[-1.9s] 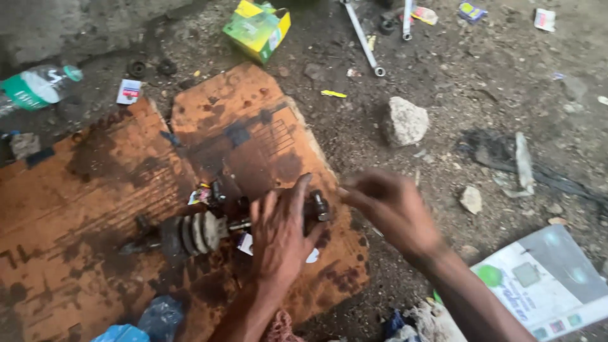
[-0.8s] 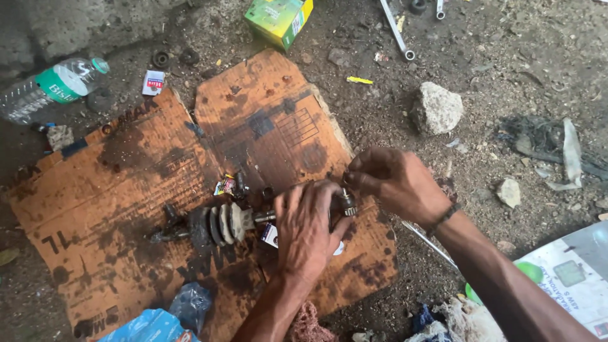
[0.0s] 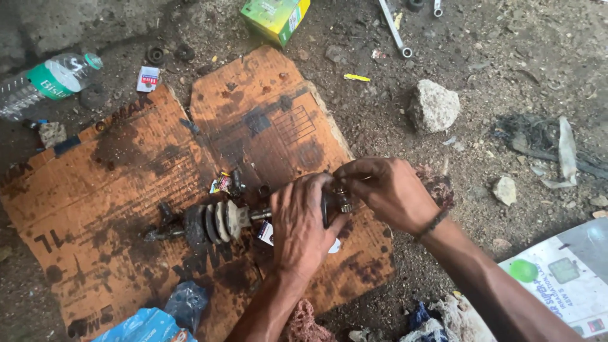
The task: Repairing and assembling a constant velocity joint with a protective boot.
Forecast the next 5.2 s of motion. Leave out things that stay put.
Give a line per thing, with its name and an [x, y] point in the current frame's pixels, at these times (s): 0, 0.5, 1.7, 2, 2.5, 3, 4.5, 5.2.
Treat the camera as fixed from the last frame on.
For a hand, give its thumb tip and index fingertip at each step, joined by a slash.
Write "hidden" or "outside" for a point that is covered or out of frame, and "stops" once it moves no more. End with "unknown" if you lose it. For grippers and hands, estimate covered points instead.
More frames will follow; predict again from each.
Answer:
drive shaft with CV joint and rubber boots: [253, 217] [255, 214] [244, 219] [229, 225] [202, 227] stops
left hand: [348, 218]/[323, 175] [347, 215]/[322, 173] [314, 246]/[285, 170] [264, 231]/[247, 202] [251, 240]/[225, 185] [287, 223]/[259, 175] [287, 223]/[267, 183] [287, 224]/[277, 194]
right hand: [351, 182]/[342, 178] [341, 188]/[331, 181] [339, 214]/[326, 183] [318, 214]/[303, 179] [296, 220]/[279, 180] [293, 219]/[274, 188] [296, 183]/[296, 178] [318, 205]/[313, 199]

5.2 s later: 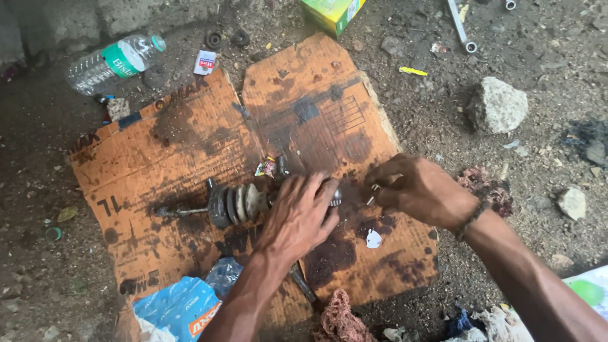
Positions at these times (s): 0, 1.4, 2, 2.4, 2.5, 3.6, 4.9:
small metal pin: [371, 200] [371, 200] [370, 203] [329, 191] [326, 193] hidden hidden
left hand: [336, 211]/[329, 179] [318, 224]/[343, 210] [322, 226]/[320, 210] [328, 219]/[321, 202] [329, 218]/[321, 199] [324, 219]/[322, 195] [325, 210]/[313, 159]
right hand: [372, 194]/[366, 187] [382, 199]/[371, 190] [384, 199]/[376, 192] [347, 180]/[340, 175] [341, 180]/[335, 176] [325, 181]/[317, 178] [333, 205]/[333, 170]

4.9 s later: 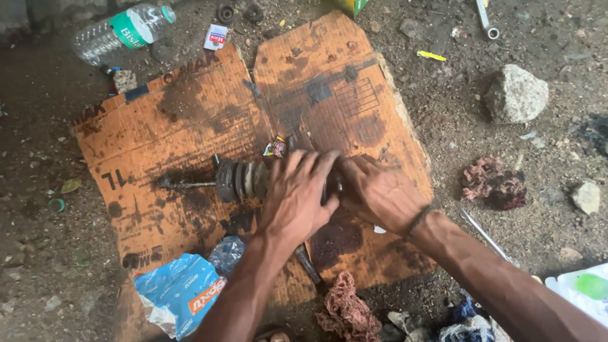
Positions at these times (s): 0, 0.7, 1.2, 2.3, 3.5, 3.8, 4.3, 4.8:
small metal bearing ring: hidden hidden hidden [371, 208] [358, 164] [344, 166] [343, 172] hidden
left hand: [334, 197]/[325, 144] [328, 197]/[327, 160] [329, 193]/[326, 163] [336, 202]/[330, 159] [341, 219]/[331, 170] [339, 218]/[329, 171] [343, 213]/[330, 167] [341, 214]/[328, 175]
right hand: [343, 192]/[345, 156] [347, 195]/[350, 173] [342, 199]/[347, 171] [381, 213]/[371, 195] [359, 168]/[359, 172] [351, 167]/[343, 164] [348, 174]/[345, 177] [353, 185]/[334, 167]

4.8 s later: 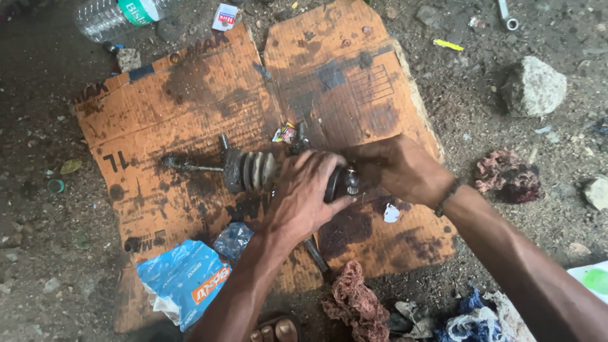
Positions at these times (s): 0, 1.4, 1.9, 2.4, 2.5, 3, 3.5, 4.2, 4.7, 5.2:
drive shaft with CV joint and rubber boots: [271, 172] [266, 166] [265, 170] [264, 163] [262, 162] [265, 161] [260, 158] [268, 166] stops
left hand: [350, 204]/[338, 164] [325, 212]/[324, 145] [335, 199]/[323, 138] [332, 199]/[322, 134] [331, 199]/[321, 132] [326, 201]/[316, 131] [331, 201]/[314, 134] [348, 201]/[326, 190] [353, 200]/[331, 190] [347, 198]/[333, 189]
right hand: [365, 175]/[345, 155] [350, 197]/[346, 152] [353, 189]/[348, 150] [356, 189]/[351, 143] [355, 189]/[351, 142] [348, 182]/[346, 139] [361, 174]/[345, 139] [353, 180]/[347, 154] [355, 185]/[348, 155] [355, 183]/[346, 159]

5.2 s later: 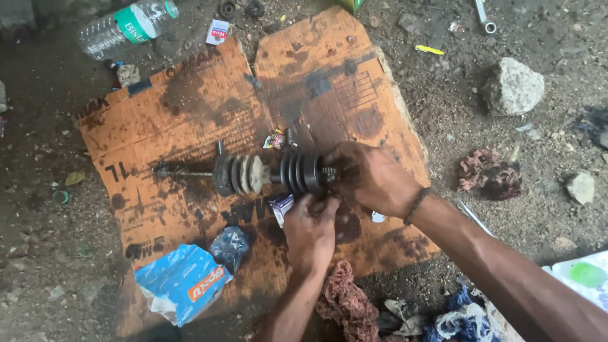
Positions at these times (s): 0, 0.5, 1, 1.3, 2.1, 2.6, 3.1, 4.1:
drive shaft with CV joint and rubber boots: [259, 175] [256, 173] [255, 173] [255, 169] [252, 165] [255, 171] [257, 171] [254, 167]
small white and purple carton: [283, 209] [283, 209] [283, 209] [283, 209] [322, 143] [329, 154] [324, 150] [324, 150]
left hand: [335, 200]/[322, 192] [327, 201]/[321, 193] [304, 209]/[284, 195] [298, 227]/[258, 187] [312, 147]/[291, 135] [312, 145]/[314, 132] [310, 208]/[312, 153] [297, 203]/[304, 151]
right hand: [341, 185]/[333, 162] [343, 199]/[327, 164] [341, 198]/[334, 160] [332, 206]/[334, 165] [330, 208]/[331, 168] [328, 216]/[330, 172] [333, 216]/[333, 167] [327, 200]/[329, 173]

